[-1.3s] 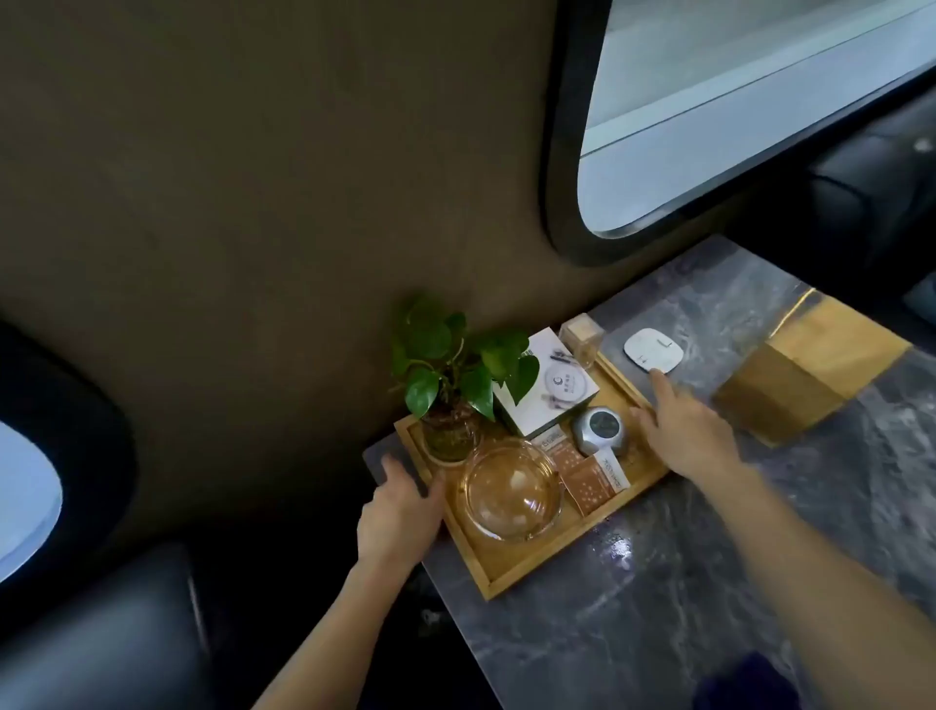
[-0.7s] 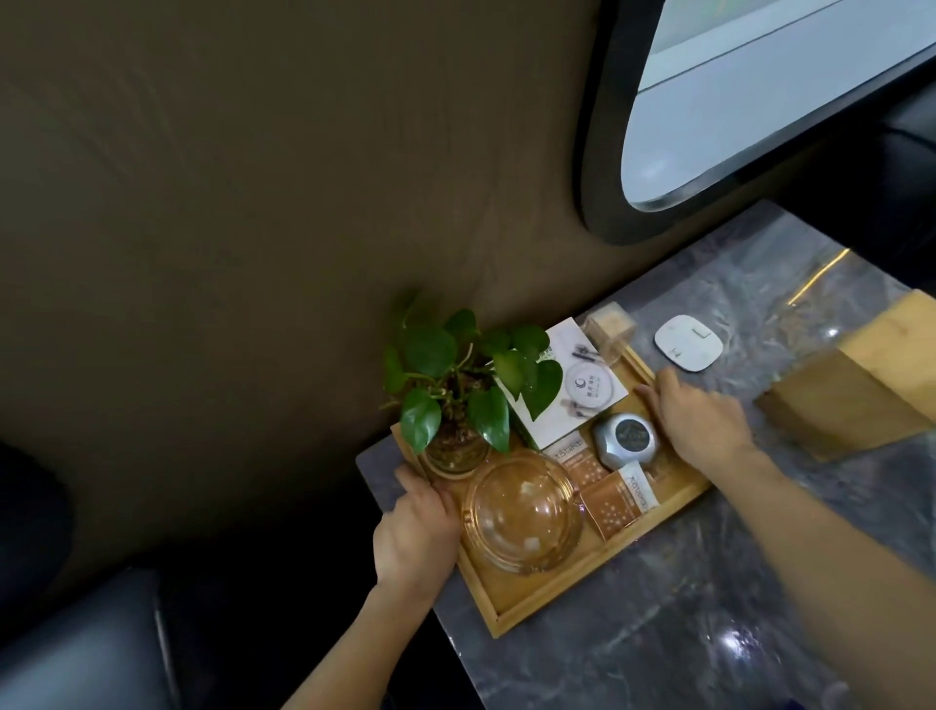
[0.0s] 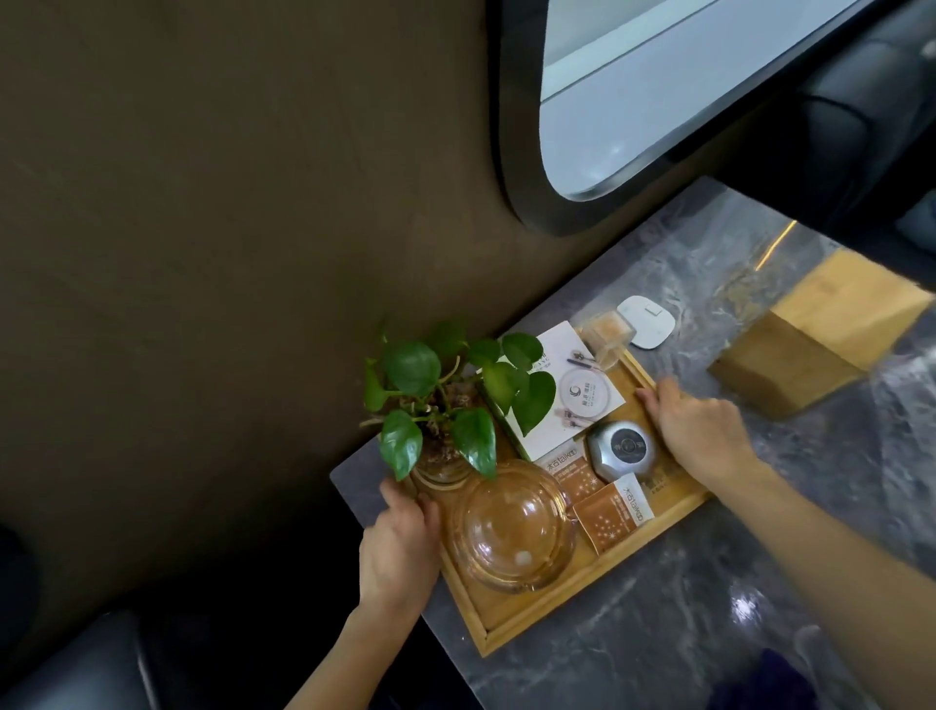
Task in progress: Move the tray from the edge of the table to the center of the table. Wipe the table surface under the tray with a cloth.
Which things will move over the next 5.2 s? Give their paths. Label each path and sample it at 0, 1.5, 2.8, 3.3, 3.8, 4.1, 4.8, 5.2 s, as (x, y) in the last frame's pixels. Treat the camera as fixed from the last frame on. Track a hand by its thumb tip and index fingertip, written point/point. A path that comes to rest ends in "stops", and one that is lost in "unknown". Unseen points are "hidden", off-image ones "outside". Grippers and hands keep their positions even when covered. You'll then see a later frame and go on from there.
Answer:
wooden tray with plant and small items: (544, 490) (914, 620) outside stops
purple cloth: (763, 687) (763, 687) outside outside (697, 554) (653, 459) (562, 432) (397, 540)
left hand: (426, 490)/(404, 487) (926, 514)/(886, 492) outside/(764, 602) outside/(757, 602) (543, 554)/(494, 481) (464, 483)/(417, 435) (419, 470)/(416, 433) (388, 444)/(395, 422)
right hand: (640, 379)/(671, 411) outside outside outside (739, 600)/(745, 549) (654, 485)/(677, 420) (555, 437)/(560, 410) (395, 587)/(383, 553)

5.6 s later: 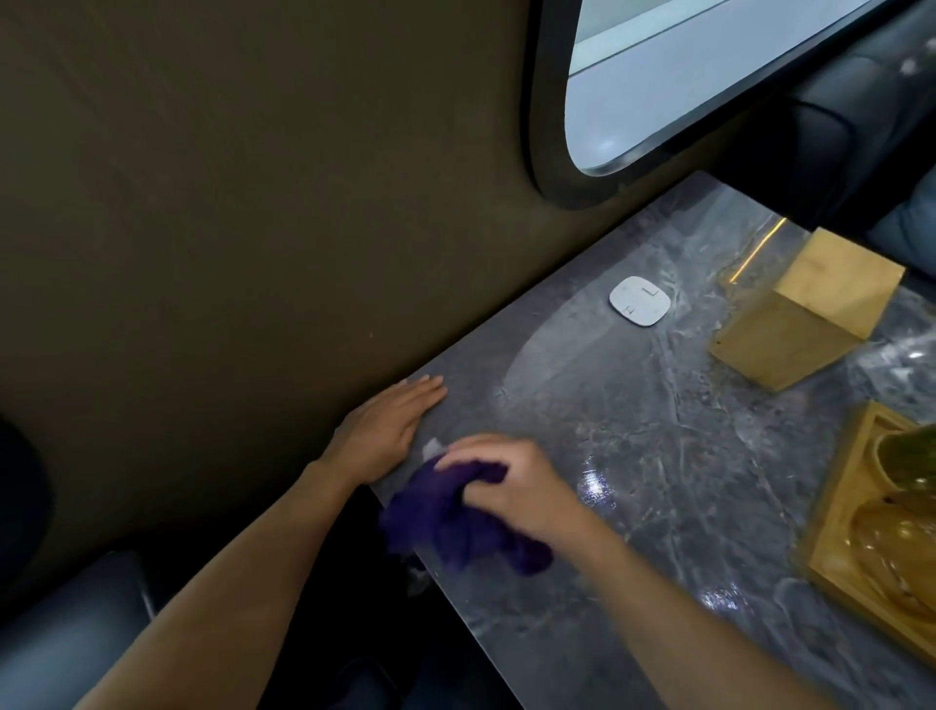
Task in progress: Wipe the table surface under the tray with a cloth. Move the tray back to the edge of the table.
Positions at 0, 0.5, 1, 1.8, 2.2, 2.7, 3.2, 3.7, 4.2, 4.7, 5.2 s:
wooden tray with plant and small items: (877, 527) (877, 527) (877, 527) (877, 527) (877, 527) (877, 527) (877, 527) (877, 527) (841, 573) (841, 578) (826, 566)
purple cloth: (456, 520) (627, 399) (485, 439) (414, 652) (656, 583) outside outside outside stops
left hand: (426, 411)/(445, 378) (414, 406)/(430, 372) (395, 406)/(425, 377) (429, 409)/(431, 372) (543, 450)/(521, 394) (791, 640)/(768, 544) (772, 615)/(754, 546) (888, 512)/(848, 480) (880, 490)/(842, 458) (882, 494)/(838, 470) (853, 484)/(835, 469)
right hand: (466, 493)/(432, 466) (628, 379)/(632, 345) (492, 448)/(489, 416) (402, 622)/(371, 586) (674, 567)/(655, 508) outside outside outside outside outside outside

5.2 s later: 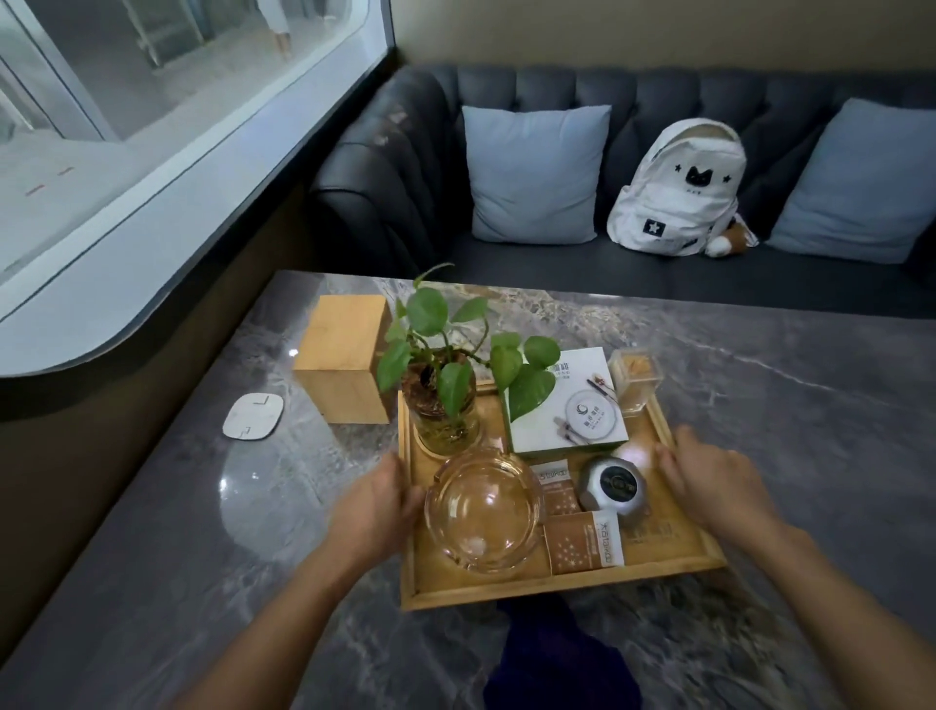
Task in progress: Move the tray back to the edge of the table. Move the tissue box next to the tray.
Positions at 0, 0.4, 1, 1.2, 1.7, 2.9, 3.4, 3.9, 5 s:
wooden tray with plant and small items: (550, 495) (426, 556) outside outside outside outside outside outside outside
left hand: (423, 477)/(404, 477) (257, 602)/(237, 618) outside outside outside outside outside outside (315, 341)/(310, 341)
right hand: (657, 441)/(675, 454) (527, 447)/(544, 445) (314, 526)/(338, 518) (297, 525)/(323, 516) (292, 586)/(297, 525) (291, 551)/(244, 503) (272, 553)/(231, 500) (263, 557)/(229, 517) (350, 336)/(395, 317)

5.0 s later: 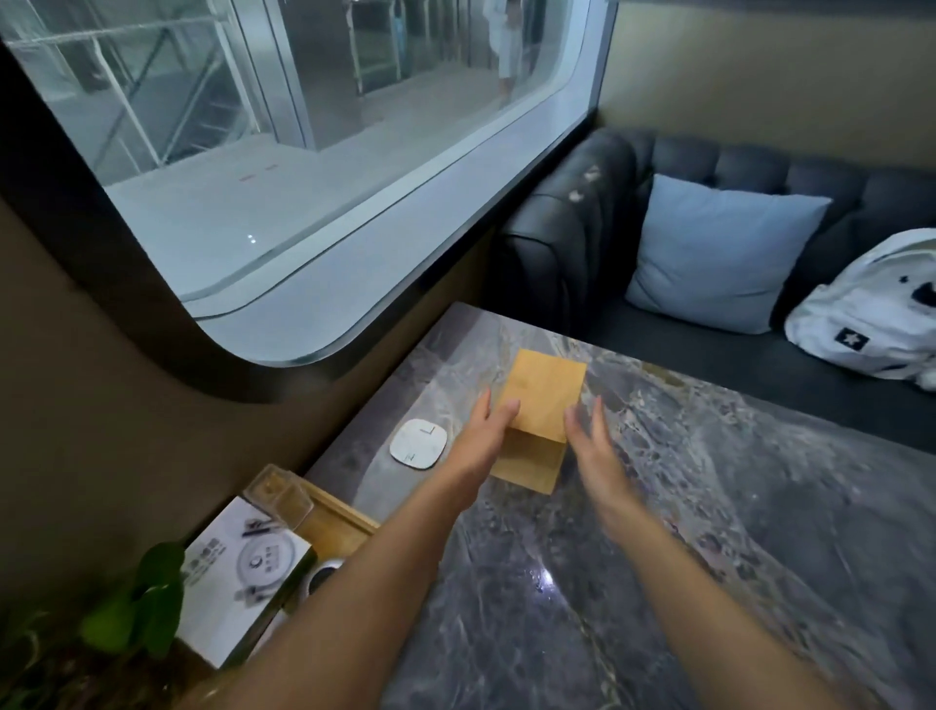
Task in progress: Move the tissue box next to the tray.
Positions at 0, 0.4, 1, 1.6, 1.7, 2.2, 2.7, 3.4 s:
wooden tissue box: (537, 416) (538, 418) (526, 448) (524, 453) (520, 455) (424, 453) (405, 460) (357, 438)
left hand: (519, 398)/(500, 390) (498, 417)/(511, 417) (470, 471)/(493, 464) (487, 443)/(489, 438) (483, 444)/(490, 438) (374, 433)/(388, 439) (388, 465)/(371, 455) (370, 465)/(331, 430)
right hand: (558, 404)/(592, 390) (504, 404)/(561, 381) (463, 460)/(482, 429) (557, 426)/(575, 418) (553, 432)/(561, 419) (459, 444)/(454, 427) (455, 444)/(465, 433) (405, 427)/(419, 413)

